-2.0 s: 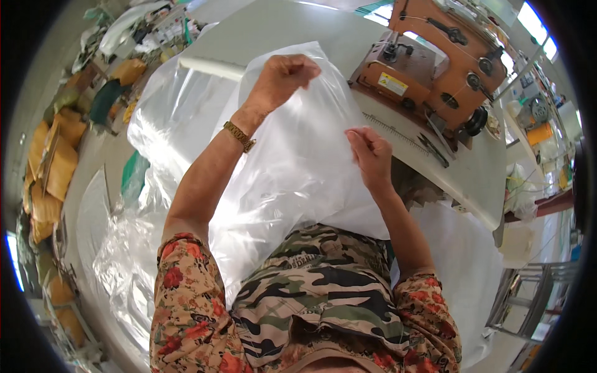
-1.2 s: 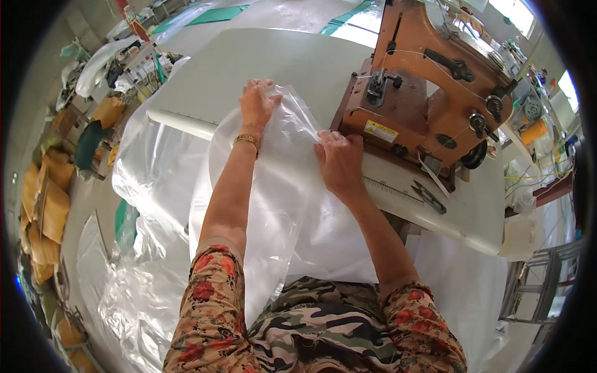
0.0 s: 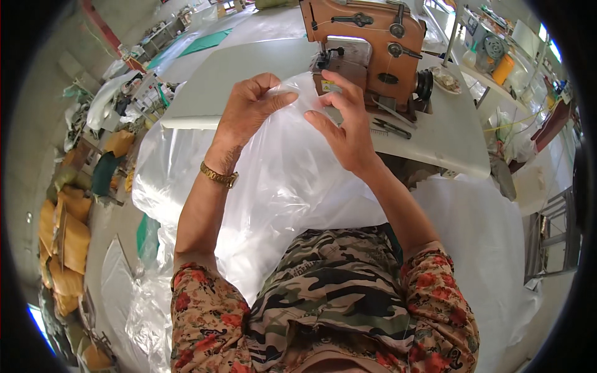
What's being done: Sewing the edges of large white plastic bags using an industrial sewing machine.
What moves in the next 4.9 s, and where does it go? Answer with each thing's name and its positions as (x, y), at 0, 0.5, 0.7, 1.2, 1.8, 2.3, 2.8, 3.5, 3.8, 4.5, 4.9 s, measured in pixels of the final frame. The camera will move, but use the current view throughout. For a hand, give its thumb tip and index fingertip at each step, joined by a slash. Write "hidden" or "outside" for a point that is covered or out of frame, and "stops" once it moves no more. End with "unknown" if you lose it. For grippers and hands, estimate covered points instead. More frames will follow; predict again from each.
large white plastic bag with clear liner: (285, 177) (294, 181) (296, 183) (298, 188) (291, 197) (292, 190) (304, 159) (306, 154) stops
left hand: (293, 96)/(285, 98) (308, 98)/(303, 108) (306, 93)/(300, 111) (325, 97)/(320, 107) (324, 97)/(314, 117) (326, 102)/(327, 113) (321, 64)/(316, 69) (321, 68)/(318, 69) (319, 70)/(313, 72) (312, 68)/(309, 73) (313, 66)/(312, 70)
right hand: (307, 117)/(317, 102) (323, 94)/(325, 99) (335, 95)/(335, 102) (332, 106)/(346, 123) (332, 134)/(335, 112) (331, 138)/(329, 111) (344, 80)/(340, 66) (331, 88)/(326, 74) (327, 87)/(324, 76) (326, 80)/(323, 74) (324, 78)/(324, 72)

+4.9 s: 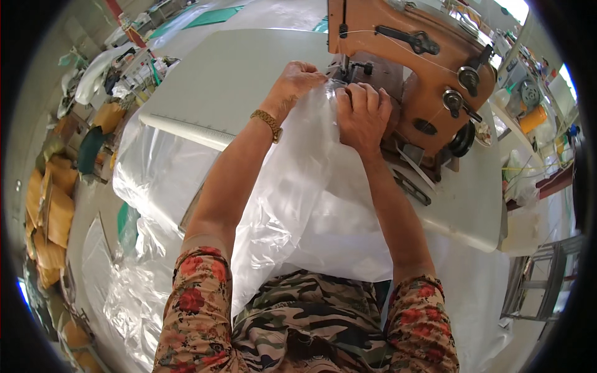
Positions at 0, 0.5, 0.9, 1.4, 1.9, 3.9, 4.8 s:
large white plastic bag with clear liner: (298, 196) (296, 193) (299, 194) (285, 197) (267, 213) (258, 233) (234, 256)
left hand: (328, 78)/(324, 84) (328, 74)/(323, 79) (329, 71)/(324, 78) (284, 183)/(278, 149) (233, 271)/(230, 269) (282, 279)/(285, 280) (262, 288)/(262, 285)
right hand: (340, 101)/(341, 93) (338, 102)/(338, 91) (339, 98)/(340, 90) (340, 100)/(339, 88) (346, 206)/(346, 197) (322, 282)/(334, 279) (308, 306)/(291, 295)

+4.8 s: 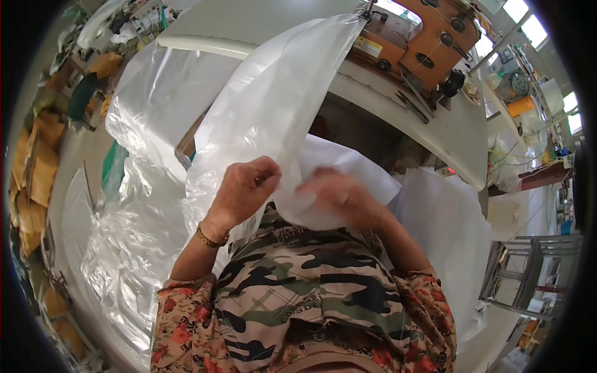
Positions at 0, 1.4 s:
large white plastic bag with clear liner: (252, 140) (230, 137)
left hand: (276, 177)/(276, 175) (260, 182)/(269, 157)
right hand: (319, 204)/(304, 188) (354, 35)/(348, 32)

